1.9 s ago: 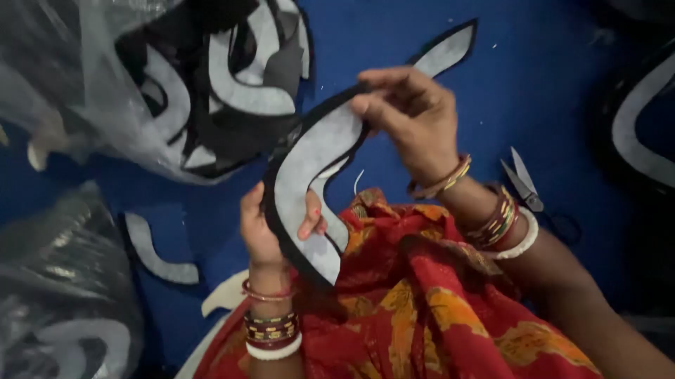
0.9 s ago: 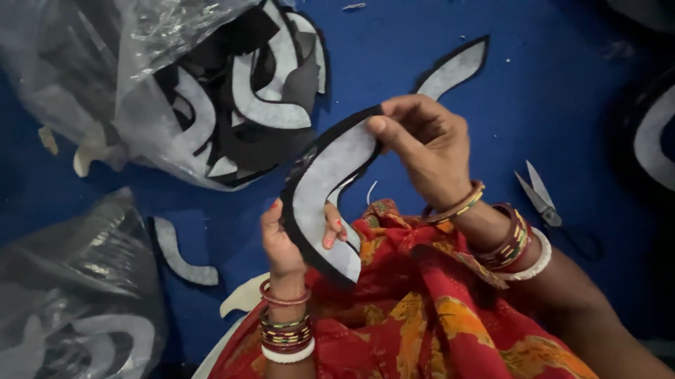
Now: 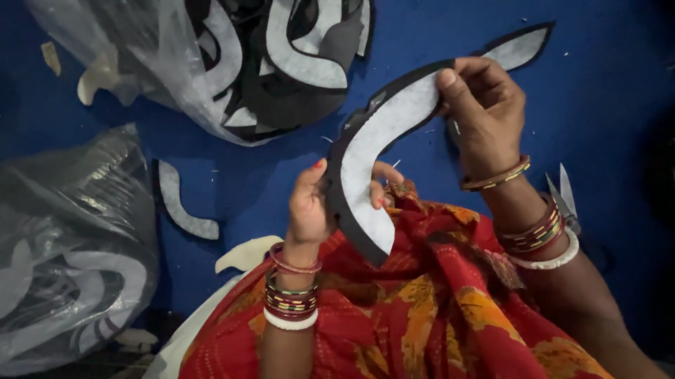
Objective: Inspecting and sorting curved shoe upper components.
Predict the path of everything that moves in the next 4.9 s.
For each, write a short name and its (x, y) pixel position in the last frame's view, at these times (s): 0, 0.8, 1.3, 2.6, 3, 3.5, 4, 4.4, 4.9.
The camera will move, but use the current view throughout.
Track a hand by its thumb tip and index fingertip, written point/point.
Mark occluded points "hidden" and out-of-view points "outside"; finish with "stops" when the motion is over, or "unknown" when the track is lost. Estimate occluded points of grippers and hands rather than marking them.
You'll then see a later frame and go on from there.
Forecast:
curved grey shoe piece with black border: (364, 149) (348, 143) (283, 128) (310, 122) (319, 119) (322, 116) (303, 128) (304, 127) (293, 125)
left hand: (322, 163)/(374, 155) (312, 155)/(366, 150) (267, 150)/(296, 135) (265, 155)/(328, 132) (276, 159)/(339, 143) (282, 159)/(346, 141) (268, 162)/(316, 133) (270, 163)/(316, 128) (261, 152)/(308, 133)
right hand: (446, 76)/(446, 72) (445, 84)/(438, 75) (356, 216)/(359, 196) (374, 204)/(378, 175) (377, 204)/(381, 174) (376, 201)/(379, 172) (358, 227)/(368, 174) (358, 224)/(371, 170) (360, 221)/(373, 166)

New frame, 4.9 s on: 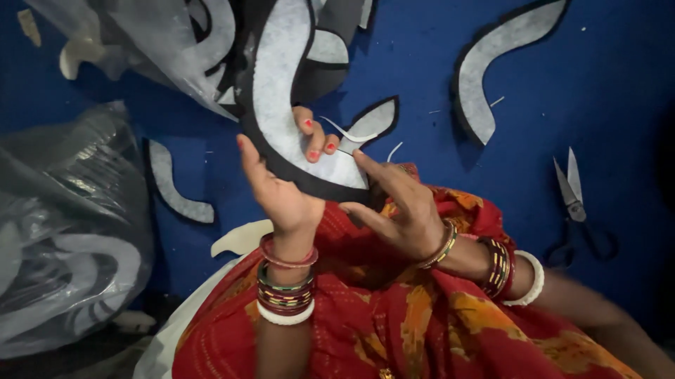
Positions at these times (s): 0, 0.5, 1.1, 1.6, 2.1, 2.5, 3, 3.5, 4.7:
curved grey shoe piece with black border: (272, 105) (258, 106) (285, 96) (286, 97) (252, 122) (551, 32) (650, 114) stops
curved grey shoe piece with black border: hidden hidden hidden hidden hidden (211, 174) (221, 211) (204, 193) (272, 182)
curved grey shoe piece with scalloped black border: (472, 63) (472, 63) (472, 63) (472, 63) (472, 63) (472, 63) (472, 63) (466, 82) (289, 164)
left hand: (236, 137)/(289, 116) (234, 135)/(275, 115) (241, 135)/(287, 76) (231, 152)/(293, 88) (197, 191)/(253, 118) (178, 196)/(214, 135) (182, 224)/(236, 177) (176, 211)/(220, 172) (235, 191)/(289, 156)
right hand: (347, 211)/(361, 151) (350, 209)/(360, 148) (360, 190)/(368, 143) (366, 200)/(380, 158) (365, 228)/(371, 187) (652, 164)/outside (496, 130)/(513, 112) (444, 143)/(485, 100) (330, 226)/(323, 189)

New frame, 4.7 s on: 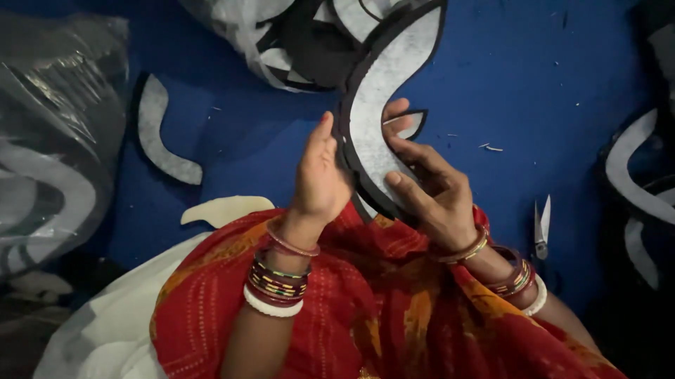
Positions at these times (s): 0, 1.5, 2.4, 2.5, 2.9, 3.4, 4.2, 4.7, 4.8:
curved grey shoe piece with black border: (359, 116) hidden hidden hidden hidden hidden (340, 107) (380, 145) hidden
curved grey shoe piece with scalloped black border: (367, 111) (288, 105) (308, 107) (307, 108) (305, 110) (312, 108) (345, 118) (385, 158) (393, 158)
left hand: (324, 112)/(381, 98) (268, 117)/(296, 109) (269, 117)/(323, 98) (286, 114)/(323, 96) (286, 113)/(320, 85) (288, 112)/(324, 101) (344, 129)/(368, 136) (380, 165)/(388, 169) (385, 167)/(393, 178)
right hand: (390, 177)/(391, 143) (369, 206)/(376, 191) (375, 202)/(383, 204) (374, 202)/(384, 205) (377, 205)/(386, 206) (380, 207)/(392, 207) (377, 200)/(376, 205) (441, 142)/(429, 126) (462, 130)/(447, 122)

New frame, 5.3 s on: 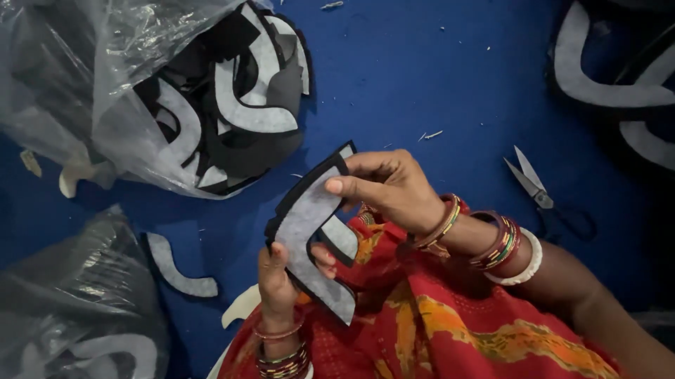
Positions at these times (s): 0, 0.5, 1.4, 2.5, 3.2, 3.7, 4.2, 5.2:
curved grey shoe piece with scalloped black border: (298, 226) (298, 227) (324, 231) (286, 215) (289, 217) (285, 213) (313, 213) (300, 235)
left hand: (275, 245)/(311, 233) (290, 241)/(319, 234) (308, 259)/(296, 211) (273, 228)/(296, 203) (276, 230)/(297, 204) (272, 230)/(293, 205) (294, 250)/(291, 222) (283, 247)/(290, 223)
right hand: (335, 184)/(325, 181) (338, 156)/(334, 162) (348, 154)/(341, 155) (339, 150)/(328, 135) (340, 149)/(330, 137) (334, 158)/(328, 130) (348, 159)/(350, 145) (357, 170)/(357, 157)

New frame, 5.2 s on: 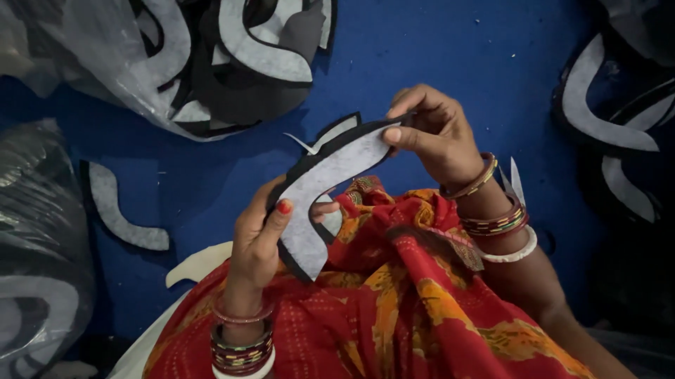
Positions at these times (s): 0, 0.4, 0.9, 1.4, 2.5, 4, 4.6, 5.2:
curved grey shoe piece with black border: hidden hidden hidden hidden (121, 183) (217, 150) (212, 156) (205, 152)
curved grey shoe piece with scalloped black border: (306, 192) (205, 146) (182, 155) (179, 161) (214, 142) (223, 145) (217, 148) (211, 145)
left hand: (283, 201)/(290, 177) (201, 160)/(209, 129) (179, 179)/(181, 140) (130, 185)/(178, 137) (63, 217)/(122, 150) (175, 163)/(224, 125) (173, 167)/(220, 133) (158, 171)/(208, 133)
right hand: (391, 134)/(395, 119) (311, 199)/(301, 181) (297, 220)/(292, 189) (250, 226)/(250, 185) (273, 207)/(270, 190) (286, 198)/(281, 174) (281, 202)/(279, 180) (296, 187)/(292, 175)

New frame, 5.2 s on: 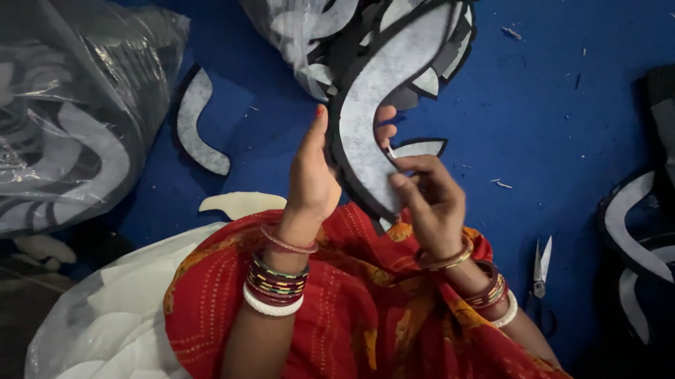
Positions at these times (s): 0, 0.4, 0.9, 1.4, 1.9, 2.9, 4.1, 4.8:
curved grey shoe piece with black border: (352, 114) (359, 119) (400, 106) (451, 102) (419, 110) (494, 116) (478, 109) (478, 109)
curved grey shoe piece with scalloped black border: (361, 111) (360, 119) (394, 116) (452, 107) (424, 114) (501, 115) (479, 110) (479, 110)
curved grey shoe piece with thin black border: (188, 124) (188, 124) (188, 124) (195, 96) (284, 91) (316, 80) (367, 102) (372, 106)
left hand: (318, 108)/(367, 101) (314, 109)/(355, 94) (311, 78)/(331, 64) (224, 114)/(209, 112) (253, 88)/(297, 97) (261, 85)/(303, 75) (334, 106)/(379, 92) (344, 118)/(356, 77)
right hand: (399, 180)/(401, 168) (419, 172)/(421, 166) (419, 169)/(419, 161) (465, 161)/(467, 151) (437, 169)/(435, 158) (487, 156)/(507, 147) (374, 188)/(382, 155) (371, 188)/(380, 155)

